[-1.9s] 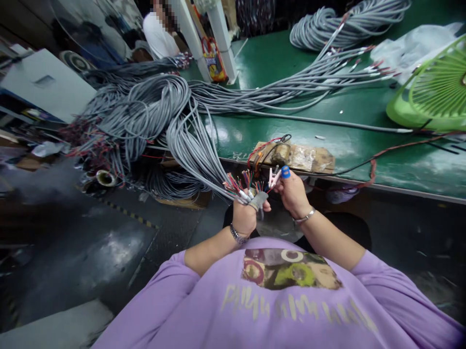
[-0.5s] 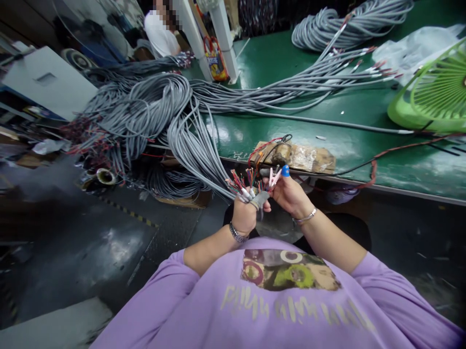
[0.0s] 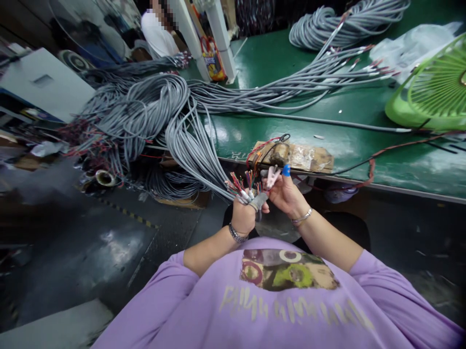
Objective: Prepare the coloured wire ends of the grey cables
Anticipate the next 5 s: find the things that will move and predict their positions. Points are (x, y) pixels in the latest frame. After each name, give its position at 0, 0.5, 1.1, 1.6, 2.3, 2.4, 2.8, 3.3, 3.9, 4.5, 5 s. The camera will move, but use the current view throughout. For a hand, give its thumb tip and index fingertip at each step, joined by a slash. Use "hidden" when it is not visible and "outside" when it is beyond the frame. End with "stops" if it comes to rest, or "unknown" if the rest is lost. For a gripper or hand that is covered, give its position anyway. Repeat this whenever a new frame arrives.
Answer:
bundle of grey cables with coloured wire ends: (198, 155) (198, 156) (199, 156) (198, 155) (193, 169) (192, 171) (186, 169) (190, 168) (193, 163) stops
left hand: (267, 195)/(261, 201) (264, 191)/(261, 201) (274, 193)/(265, 201) (269, 195)/(264, 203) (271, 216)/(262, 216) (274, 222)/(264, 217) (246, 206)/(248, 206) (265, 213)/(262, 207) (274, 214)/(263, 214) (261, 201)/(258, 209) (267, 208)/(263, 214)
right hand: (287, 162)/(270, 176) (282, 166)/(273, 178) (281, 162)/(267, 175) (287, 164)/(271, 178) (264, 210)/(264, 205) (258, 214)/(260, 206) (278, 201)/(278, 198) (264, 210)/(263, 209) (259, 202)/(265, 203) stops

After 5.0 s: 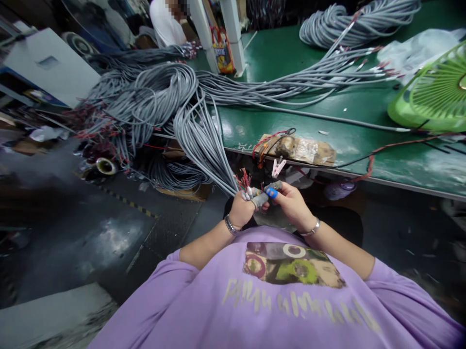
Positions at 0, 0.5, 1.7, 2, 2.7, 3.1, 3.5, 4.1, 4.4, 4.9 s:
bundle of grey cables with coloured wire ends: (202, 147) (203, 147) (207, 140) stops
left hand: (271, 196)/(266, 202) (266, 193)/(263, 200) (279, 186)/(270, 193) (278, 187)/(270, 193) (272, 189)/(267, 192) (273, 185)/(269, 187) (273, 186)/(268, 188) (276, 192)/(268, 196) (275, 187)/(268, 193) (278, 185)/(270, 192)
right hand: (266, 191)/(268, 192) (274, 183)/(277, 187) (287, 149)/(273, 168) (292, 152)/(274, 167) (284, 159)/(277, 169) (286, 154)/(272, 166) stops

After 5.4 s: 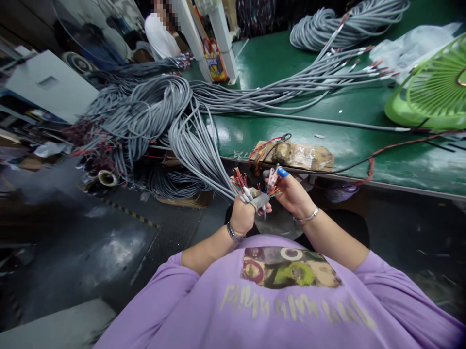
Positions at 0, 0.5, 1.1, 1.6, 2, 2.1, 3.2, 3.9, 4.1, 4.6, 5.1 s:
left hand: (269, 194)/(264, 201) (273, 193)/(266, 201) (273, 201)/(267, 206) (277, 210)/(270, 211) (274, 203)/(269, 206) (275, 204)/(270, 208) (268, 196)/(264, 202) (274, 194)/(269, 199) stops
right hand: (279, 164)/(271, 175) (278, 163)/(271, 173) (278, 186)/(271, 192) (266, 199)/(267, 201) (269, 199)/(270, 199) (267, 199)/(269, 199) (281, 168)/(271, 180) (283, 162)/(270, 176) (283, 162)/(269, 173) (282, 163)/(267, 175) (286, 161)/(270, 176)

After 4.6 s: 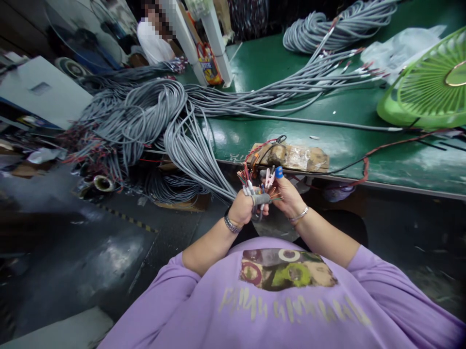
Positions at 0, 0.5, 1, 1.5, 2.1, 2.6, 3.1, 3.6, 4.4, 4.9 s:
left hand: (271, 195)/(266, 200) (271, 196)/(266, 201) (269, 197)/(264, 203) (273, 195)/(266, 202) (274, 196)/(267, 203) (273, 206)/(267, 209) (273, 209)/(266, 211) (263, 198)/(262, 205) (271, 195)/(266, 204) (265, 197)/(264, 205)
right hand: (278, 165)/(264, 178) (281, 163)/(266, 179) (277, 170)/(267, 178) (274, 167)/(267, 177) (275, 168)/(266, 177) (272, 200)/(263, 198) (264, 202)/(264, 203) (282, 173)/(270, 186) (277, 169)/(269, 178) (278, 169)/(267, 183)

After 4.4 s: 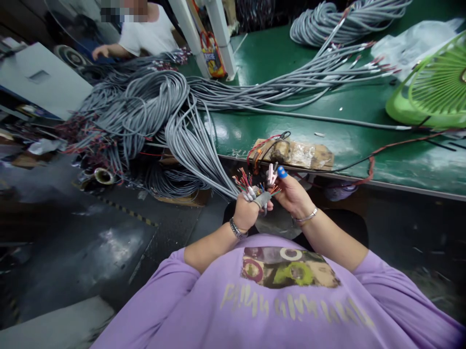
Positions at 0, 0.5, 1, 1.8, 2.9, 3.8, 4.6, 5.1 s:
left hand: (274, 192)/(268, 201) (268, 194)/(265, 202) (272, 191)/(266, 200) (277, 208)/(269, 211) (266, 199)/(264, 205) (269, 201)/(263, 207) (264, 199)/(261, 206) (269, 204)/(263, 209)
right hand: (280, 166)/(271, 175) (281, 166)/(269, 179) (282, 158)/(269, 172) (270, 196)/(268, 197) (265, 193)/(265, 197) (259, 197)/(266, 197) (265, 193)/(264, 196) (261, 200)/(264, 201)

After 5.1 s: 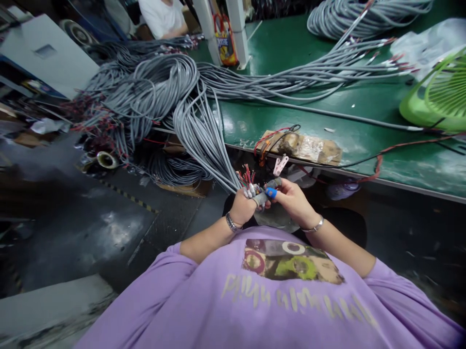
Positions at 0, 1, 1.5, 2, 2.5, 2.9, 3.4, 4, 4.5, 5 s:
left hand: (274, 194)/(267, 199) (273, 194)/(266, 199) (275, 184)/(269, 188) (277, 183)/(270, 187) (279, 182)/(272, 187) (277, 187)/(270, 193) (278, 180)/(272, 188) (279, 181)/(272, 190) (275, 183)/(270, 190) (280, 181)/(272, 189)
right hand: (266, 189)/(269, 190) (268, 187)/(273, 190) (293, 156)/(277, 170) (289, 153)/(278, 165) (292, 153)/(276, 166) (293, 154)/(276, 169) (292, 155)/(279, 168) (297, 150)/(277, 164) (294, 150)/(277, 164) (292, 151)/(278, 164)

